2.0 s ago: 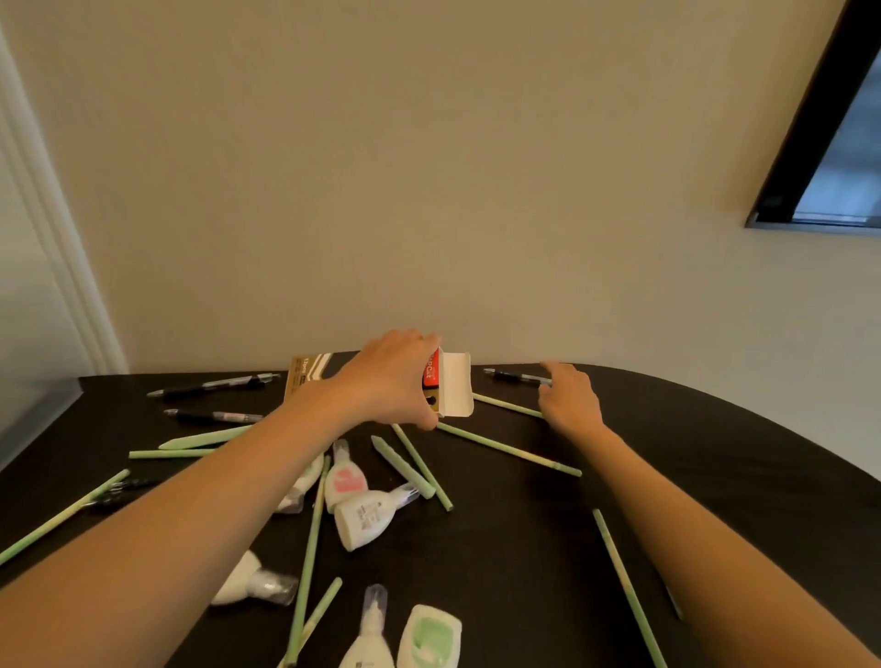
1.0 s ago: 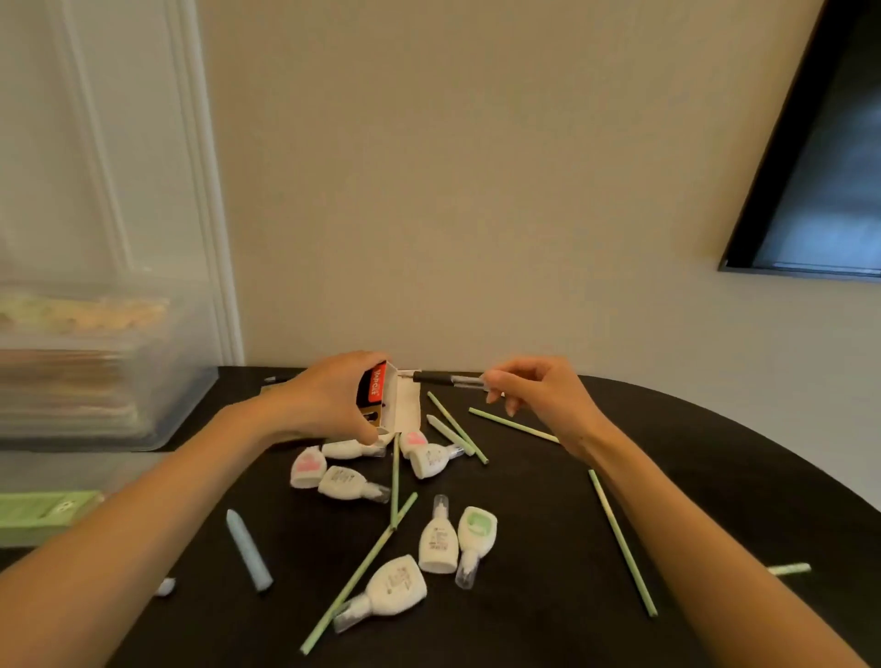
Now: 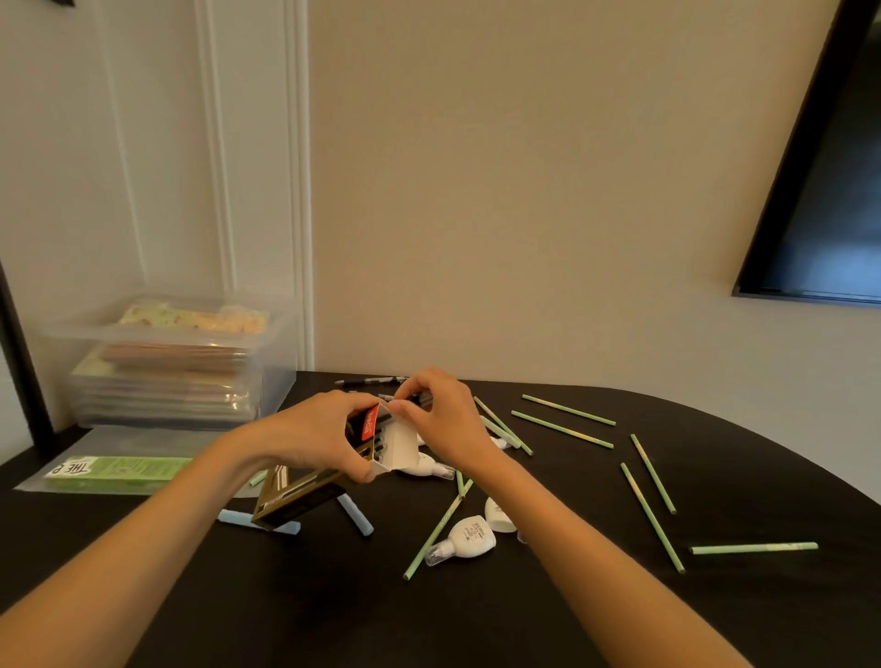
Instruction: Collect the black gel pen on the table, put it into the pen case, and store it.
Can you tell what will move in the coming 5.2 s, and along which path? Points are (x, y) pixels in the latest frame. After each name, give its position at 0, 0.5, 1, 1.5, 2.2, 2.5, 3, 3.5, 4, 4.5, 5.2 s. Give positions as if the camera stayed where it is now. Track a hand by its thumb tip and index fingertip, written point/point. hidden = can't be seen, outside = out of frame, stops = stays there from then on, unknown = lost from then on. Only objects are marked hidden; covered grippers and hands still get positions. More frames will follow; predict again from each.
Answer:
black and gold pen box: (319, 471) (317, 478) (303, 488) (267, 448) (276, 428) (280, 427) (307, 455) (314, 442) stops
black gel pen: (378, 416) (378, 416) (378, 416) (378, 416) (356, 415) (386, 358) (418, 384) (416, 400) (413, 400) (394, 410) hidden
left hand: (381, 472)/(397, 409) (382, 470)/(391, 425) (368, 484)/(377, 440) (338, 436)/(333, 398) (335, 406)/(318, 375) (337, 411)/(321, 376) (370, 457)/(367, 389) (381, 450)/(378, 370) (393, 444)/(386, 367) (389, 442)/(379, 361) (384, 440)/(377, 366)
right hand: (389, 399)/(394, 393) (374, 416)/(375, 403) (361, 421)/(373, 425) (410, 389)/(400, 386) (361, 421)/(366, 412) (387, 371)/(388, 368) (434, 365)/(417, 370) (407, 394)/(402, 394) (402, 402)/(399, 397) (398, 404)/(397, 397) (379, 421)/(368, 414)

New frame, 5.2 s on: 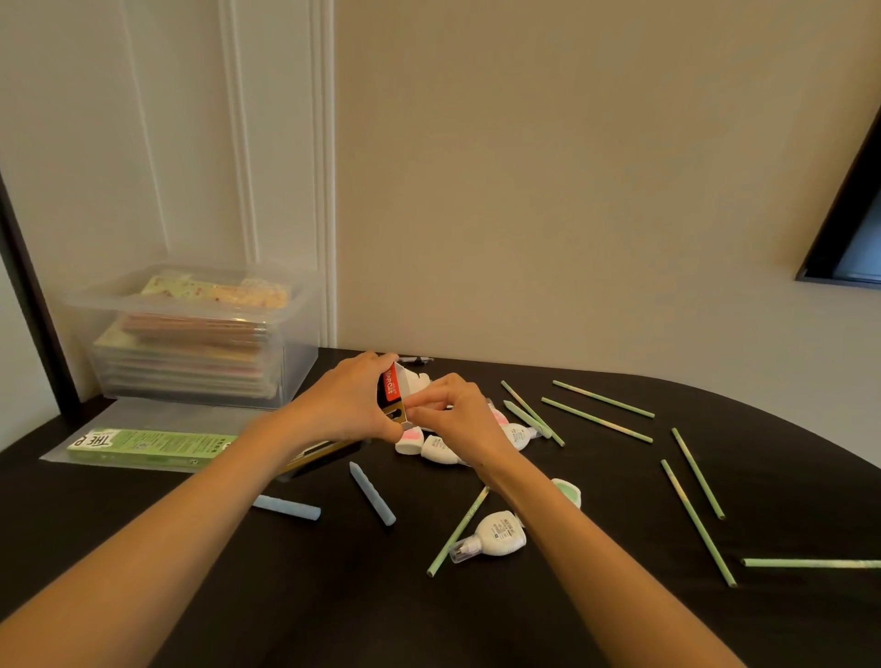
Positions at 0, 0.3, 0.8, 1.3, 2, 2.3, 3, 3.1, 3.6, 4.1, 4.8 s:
black and gold pen box: (339, 427) (339, 415) (336, 370) (343, 367) (351, 359) (365, 369) (356, 406) (355, 407) (321, 401) (329, 381) (341, 354)
black gel pen: (406, 377) (406, 377) (406, 377) (411, 377) (444, 331) (471, 321) (419, 369) hidden hidden hidden hidden
black gel pen: (408, 405) (408, 405) (408, 405) (408, 405) (408, 405) (408, 405) (408, 405) (408, 405) (408, 405) (408, 405) (423, 361)
left hand: (410, 428)/(403, 348) (404, 416)/(395, 343) (393, 359)/(368, 322) (395, 358)/(372, 317) (403, 367)/(391, 316) (409, 385)/(405, 324) (429, 410)/(429, 342) (429, 410)/(430, 348) (393, 398)/(385, 318) (388, 369)/(368, 322) (389, 356)/(373, 304)
right hand: (405, 407)/(394, 399) (405, 392)/(396, 386) (453, 372)/(449, 368) (432, 380)/(442, 386) (487, 333)/(483, 331) (525, 311)/(516, 309) (413, 366)/(409, 365) (410, 364)/(399, 362) (403, 339)/(395, 331) (444, 385)/(437, 388) (420, 371)/(424, 365)

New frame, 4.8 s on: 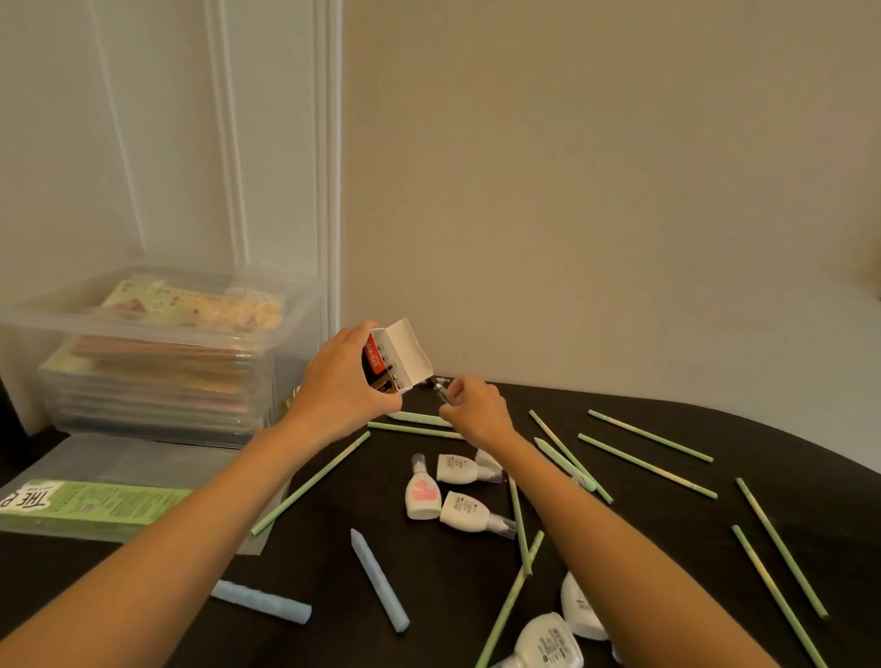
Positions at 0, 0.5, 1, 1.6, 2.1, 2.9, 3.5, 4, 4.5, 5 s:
black and gold pen box: (344, 390) (368, 435) (379, 487) (376, 488) (348, 433) (372, 338) (383, 379) (403, 447) (435, 506) (452, 531)
black gel pen: (445, 394) (521, 369) (472, 410) hidden hidden hidden hidden hidden hidden hidden
black gel pen: (436, 380) (436, 380) (436, 380) (436, 380) (436, 380) (412, 382) (506, 332) (513, 381) hidden hidden
left hand: (405, 393)/(386, 325) (430, 470)/(435, 388) (443, 501)/(466, 401) (451, 490)/(464, 426) (416, 440)/(416, 366) (405, 349)/(392, 301) (425, 403)/(417, 328) (455, 476)/(458, 378) (497, 509)/(494, 402) (501, 500)/(468, 412)
right hand: (441, 405)/(445, 396) (530, 343)/(515, 337) (448, 412)/(443, 414) (439, 414)/(425, 401) (468, 378)/(451, 372) (428, 384)/(434, 380) (557, 323)/(547, 327) (540, 334)/(540, 345) (490, 373)/(487, 370) (529, 417)/(502, 390)

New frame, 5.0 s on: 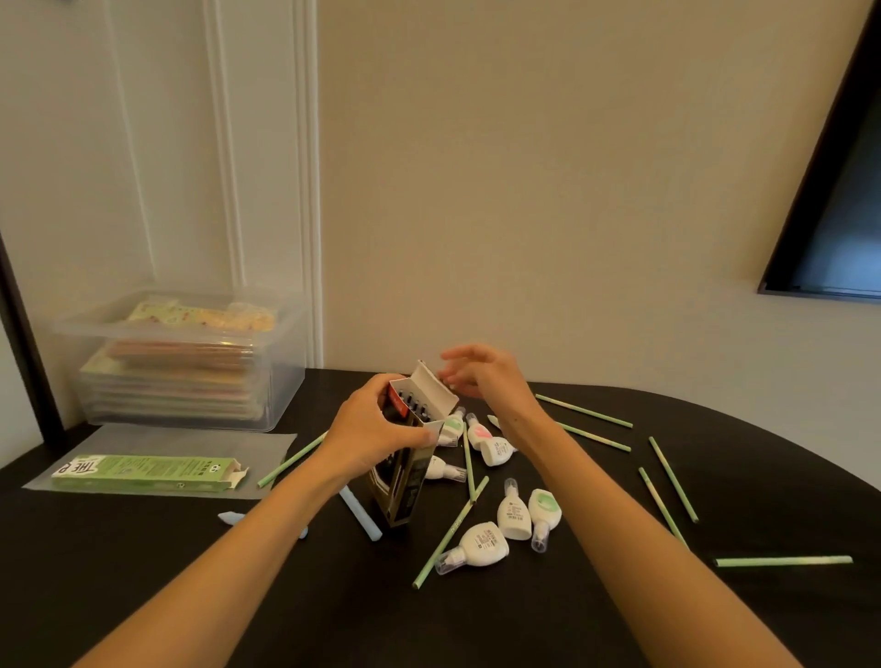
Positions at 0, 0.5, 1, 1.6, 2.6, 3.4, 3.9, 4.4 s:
black and gold pen box: (405, 455) (396, 460) (420, 465) (401, 464) (402, 467) (530, 383) (479, 397) (387, 401)
left hand: (437, 429)/(416, 376) (412, 414)/(387, 379) (421, 410)/(386, 369) (394, 411)/(393, 401) (395, 408)/(394, 389) (410, 433)/(426, 436) (406, 446)/(419, 436) (351, 368)/(362, 381)
right hand: (457, 376)/(437, 358) (427, 432)/(409, 430) (452, 396)/(431, 405) (434, 401)/(413, 384) (420, 416)/(412, 390) (585, 391)/(591, 392) (523, 419)/(529, 415) (430, 402)/(425, 396)

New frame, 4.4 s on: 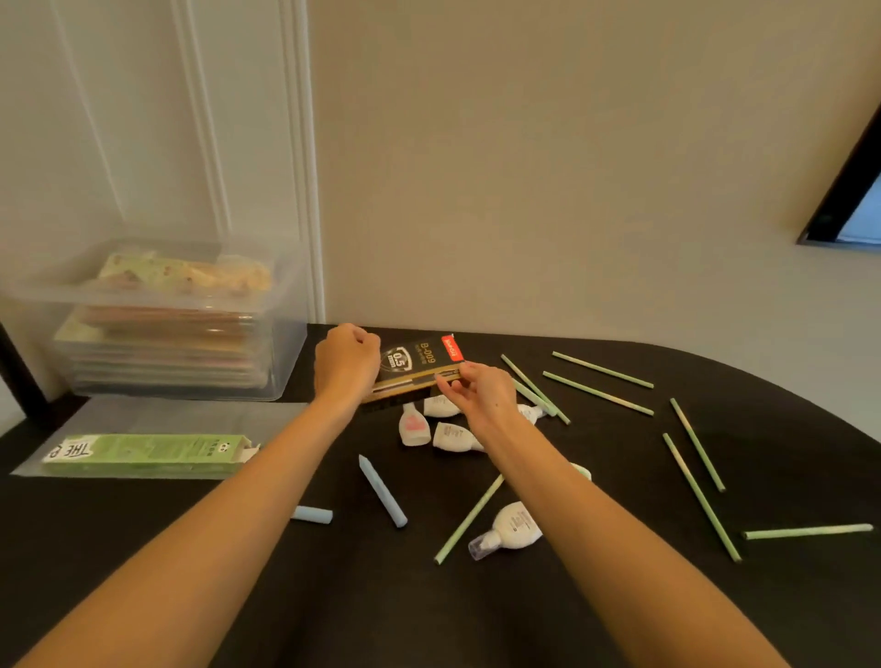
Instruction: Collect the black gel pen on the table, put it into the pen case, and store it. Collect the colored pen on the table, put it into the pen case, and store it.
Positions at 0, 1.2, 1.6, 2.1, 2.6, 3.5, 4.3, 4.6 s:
black and gold pen box: (406, 369) (213, 253) (227, 273) stops
chunky light blue pen: (306, 514) (306, 514) (306, 514) (306, 514) (306, 514) (314, 453) (493, 463) (499, 452)
clear plastic pen case: hidden (165, 384) (165, 384) hidden hidden (221, 409) (401, 472) (425, 467)
left hand: (365, 333)/(377, 347) (156, 238)/(157, 256) (156, 273)/(167, 294) (265, 268)/(276, 256) (209, 405)/(229, 389) (271, 408)/(292, 352) (449, 479)/(452, 415) (469, 477)/(464, 402)
right hand: (455, 371)/(448, 362) (244, 256)/(260, 234) (266, 268)/(270, 253) (346, 290)/(357, 269) (278, 440)/(294, 426) (302, 441)/(311, 445) (494, 462)/(481, 457) (490, 446)/(481, 446)

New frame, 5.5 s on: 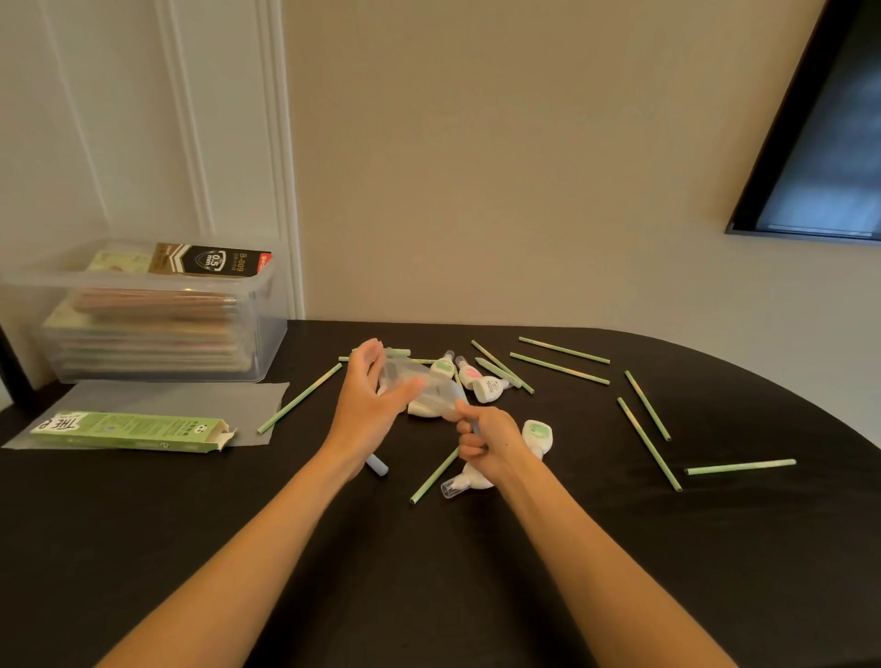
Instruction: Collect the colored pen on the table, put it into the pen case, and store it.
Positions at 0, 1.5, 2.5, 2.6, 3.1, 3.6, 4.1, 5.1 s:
chunky light blue pen: (472, 424) (362, 404) hidden hidden hidden hidden hidden hidden
chunky light blue pen: (373, 461) (373, 461) (361, 447) (368, 444) (424, 371) (393, 404) hidden hidden
chunky light green pen: (498, 372) (498, 372) (498, 372) (498, 372) (498, 372) (498, 372) (498, 372) (470, 347)
clear plastic pen case: (410, 387) (331, 404) (317, 402) (319, 402) (334, 414) (354, 412) (381, 369) (395, 375)
left hand: (423, 375)/(380, 334) (376, 412)/(360, 370) (352, 408)/(335, 363) (353, 408)/(336, 363) (381, 415)/(363, 374) (401, 414)/(386, 372) (418, 371)/(404, 334) (431, 378)/(414, 344)
right hand: (455, 407)/(447, 417) (374, 382)/(359, 397) (364, 469)/(383, 460) (377, 451)/(389, 448) (455, 357)/(450, 353) (400, 387)/(395, 387) (517, 361)/(508, 362) (487, 339)/(481, 337)

